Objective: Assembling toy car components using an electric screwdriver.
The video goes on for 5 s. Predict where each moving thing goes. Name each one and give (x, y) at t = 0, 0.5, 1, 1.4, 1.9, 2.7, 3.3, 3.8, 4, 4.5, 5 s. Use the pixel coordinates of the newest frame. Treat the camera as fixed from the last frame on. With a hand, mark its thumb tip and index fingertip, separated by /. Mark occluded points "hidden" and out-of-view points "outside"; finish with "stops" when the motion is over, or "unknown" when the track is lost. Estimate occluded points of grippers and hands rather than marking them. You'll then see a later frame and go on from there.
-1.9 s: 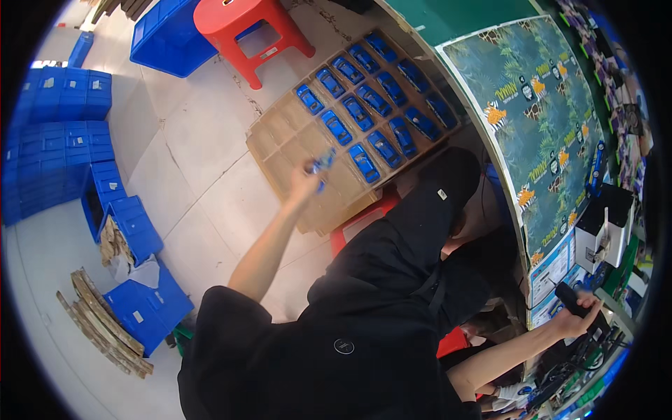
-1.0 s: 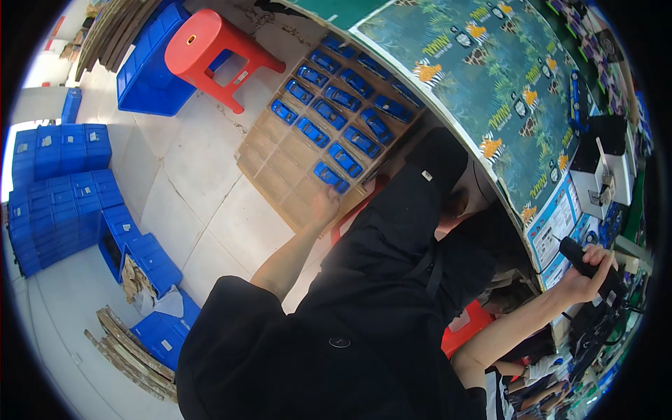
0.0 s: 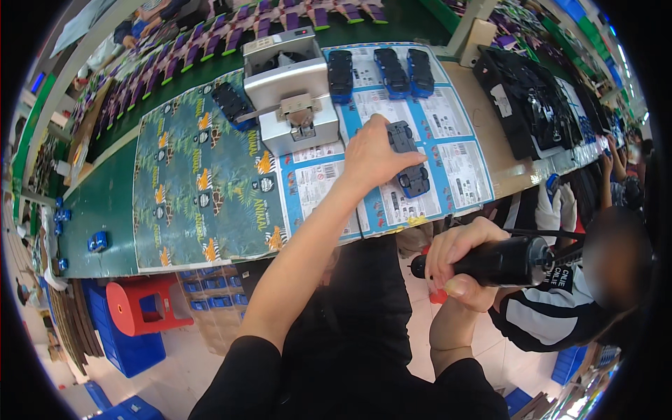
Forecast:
black electric screwdriver: (488, 262) (419, 127) (313, 54) (270, 44) (302, 79) (337, 132) (269, 165) (244, 182) (245, 183) (354, 70) (291, 57)
blue toy car: (406, 160) (245, 215) (255, 211) (253, 222) (257, 215) (253, 217) (253, 217) (248, 220) (251, 220) (225, 206) (236, 203)
left hand: (416, 164)/(383, 129) (242, 190)/(250, 187) (260, 193)/(264, 185) (240, 196)/(248, 189) (247, 190)/(254, 182) (268, 198)/(266, 187) (275, 200)/(272, 186) (275, 206)/(269, 186) (277, 206)/(271, 186) (230, 195)/(237, 178) (253, 201)/(248, 179)
right hand: (444, 290)/(458, 256) (377, 97)/(389, 91) (255, 62)/(270, 66) (233, 67)/(264, 59) (278, 95)/(295, 80) (371, 84)/(337, 93) (267, 143)/(266, 138) (212, 204)/(238, 170) (223, 192)/(246, 165) (333, 34)/(335, 44) (245, 65)/(270, 80)

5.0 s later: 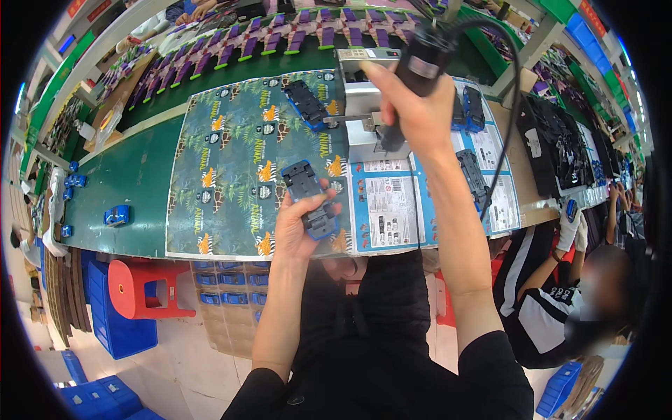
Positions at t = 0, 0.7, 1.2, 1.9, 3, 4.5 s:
black electric screwdriver: (415, 79) (393, 204) (382, 201) (451, 211) (370, 189) (492, 261)
blue toy car: (310, 199) (299, 204) (295, 199) (289, 202) hidden hidden
left hand: (320, 200)/(313, 178) (326, 201)/(315, 176) (326, 199)/(320, 177) (253, 167)/(310, 160) (152, 211)/(145, 199) (175, 213)/(171, 203)
right hand: (372, 71)/(388, 92) (349, 207)/(361, 195) (337, 226)/(355, 199) (436, 209)/(432, 191) (341, 209)/(356, 202) (449, 284)/(460, 259)

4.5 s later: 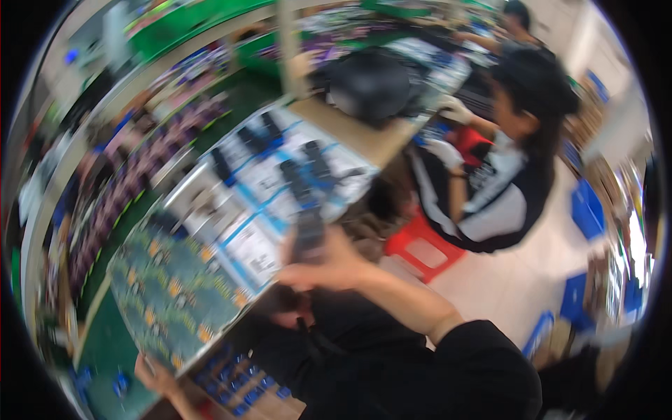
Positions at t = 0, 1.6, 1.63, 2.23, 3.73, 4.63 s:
black electric screwdriver: (309, 233) (173, 180) (169, 180) (192, 208) (196, 175) (210, 239)
blue toy car: (296, 182) (225, 280) (225, 280) (232, 279) (217, 280) (218, 276)
left hand: (148, 357)/(141, 353) (215, 263)/(221, 257) (215, 263)/(221, 256) (222, 260)/(221, 253) (219, 272)/(206, 262) (220, 267)/(207, 261)
right hand: (282, 277)/(283, 254) (152, 198)/(163, 195) (149, 201)/(161, 199) (179, 191)/(184, 193) (172, 177)/(181, 171) (201, 240)/(203, 237)

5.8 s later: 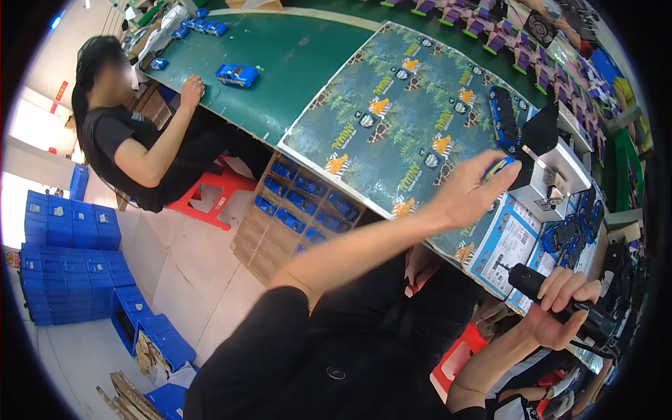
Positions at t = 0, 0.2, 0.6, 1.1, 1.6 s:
black electric screwdriver: (559, 298) (556, 304) (553, 297) (552, 280) (551, 270)
blue toy car: (498, 171) (444, 153) (334, 76) stops
brown cardboard tray: (289, 223) (289, 223) (289, 223) (303, 223) (307, 225)
left hand: (517, 179)/(507, 167) (455, 197)/(469, 150) (306, 130)/(295, 102) (271, 277)/(270, 286) (266, 281)/(270, 282)
right hand: (581, 320)/(577, 296) (578, 309)/(573, 296) (573, 294)/(566, 284) (587, 266)/(578, 266) (583, 251)/(574, 253)

